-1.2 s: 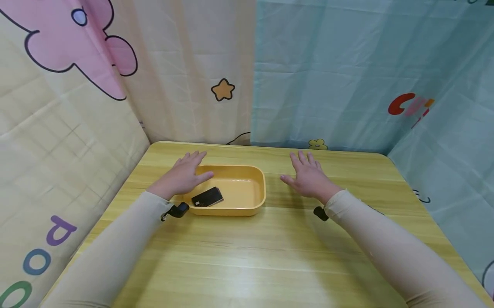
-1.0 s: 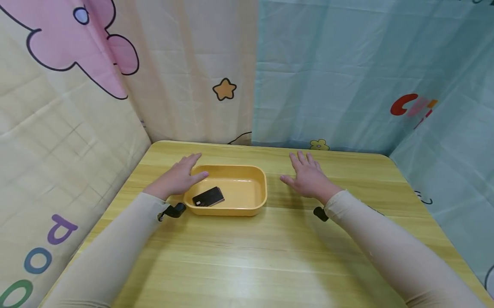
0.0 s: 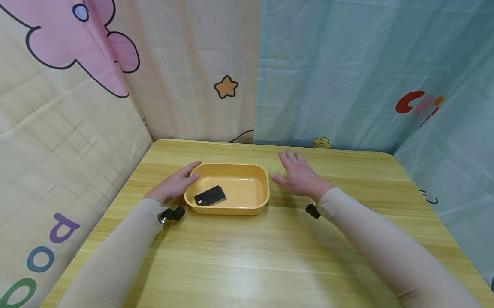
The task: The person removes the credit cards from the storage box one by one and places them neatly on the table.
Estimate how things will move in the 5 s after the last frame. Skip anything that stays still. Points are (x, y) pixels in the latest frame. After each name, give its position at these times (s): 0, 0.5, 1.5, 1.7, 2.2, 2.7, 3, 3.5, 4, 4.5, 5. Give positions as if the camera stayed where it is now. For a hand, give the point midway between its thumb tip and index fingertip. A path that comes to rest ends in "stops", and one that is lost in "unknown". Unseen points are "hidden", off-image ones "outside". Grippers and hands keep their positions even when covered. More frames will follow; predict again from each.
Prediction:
right hand: (274, 165) (255, 168) (223, 181) (220, 180) (214, 188) (211, 194) (210, 196) (212, 196) (215, 194) (213, 191) (213, 190)

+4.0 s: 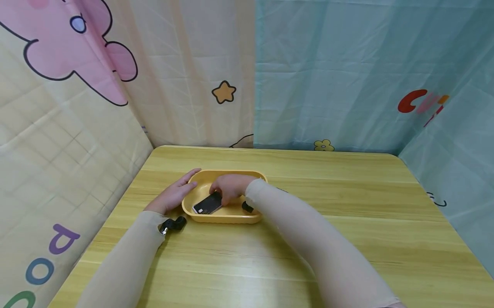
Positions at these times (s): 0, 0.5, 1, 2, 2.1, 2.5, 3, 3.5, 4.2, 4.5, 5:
black credit card: (208, 204) (208, 202) (207, 201) (209, 197) (209, 197) (214, 187) (230, 174) (256, 165) (290, 170) (292, 175) (289, 180)
right hand: (214, 200) (213, 197) (212, 196) (214, 191) (215, 192) (221, 184) (238, 172) (264, 165) (296, 170) (299, 175) (296, 180)

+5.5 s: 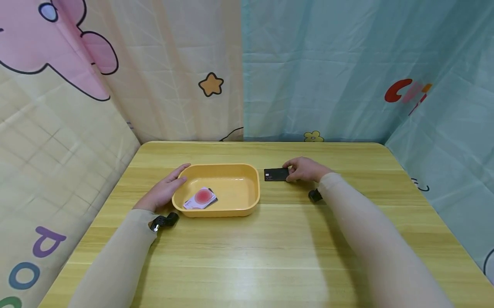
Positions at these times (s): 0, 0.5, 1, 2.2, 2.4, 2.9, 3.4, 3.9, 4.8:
right hand: (284, 175) (283, 175) (282, 176) (282, 176) (282, 176) (282, 176) (283, 169) (252, 154) (208, 176)

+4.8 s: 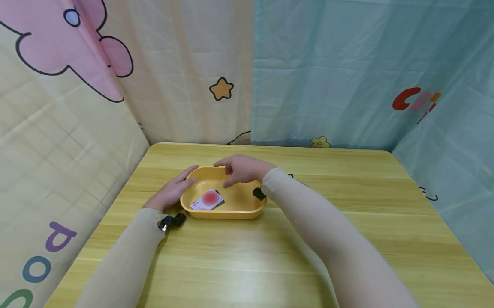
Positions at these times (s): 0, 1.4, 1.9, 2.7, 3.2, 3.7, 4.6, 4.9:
right hand: (216, 177) (214, 200) (211, 199) (211, 199) (211, 196) (209, 195) (214, 192) (217, 191)

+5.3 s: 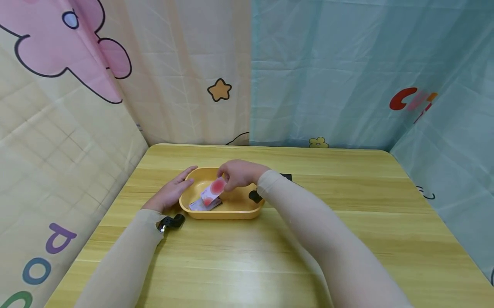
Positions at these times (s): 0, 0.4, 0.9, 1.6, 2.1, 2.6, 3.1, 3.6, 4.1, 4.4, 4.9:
white credit card with red circles: (214, 191) (219, 186) (231, 176) (257, 164) (283, 160) (306, 167) (308, 178) (305, 179) stops
right hand: (219, 186) (225, 180) (237, 171) (266, 162) (292, 159) (315, 169) (316, 178) (312, 180) stops

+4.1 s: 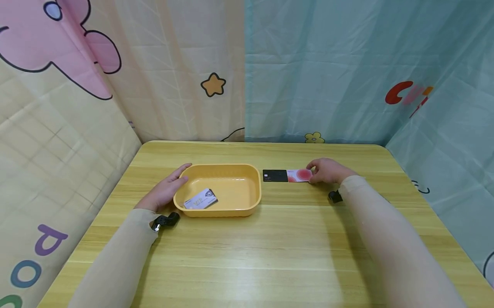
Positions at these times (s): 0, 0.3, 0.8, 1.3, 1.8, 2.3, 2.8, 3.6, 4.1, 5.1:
right hand: (307, 177) (307, 176) (307, 176) (307, 176) (306, 176) (306, 176) (303, 168) (246, 159) (221, 170) (210, 182)

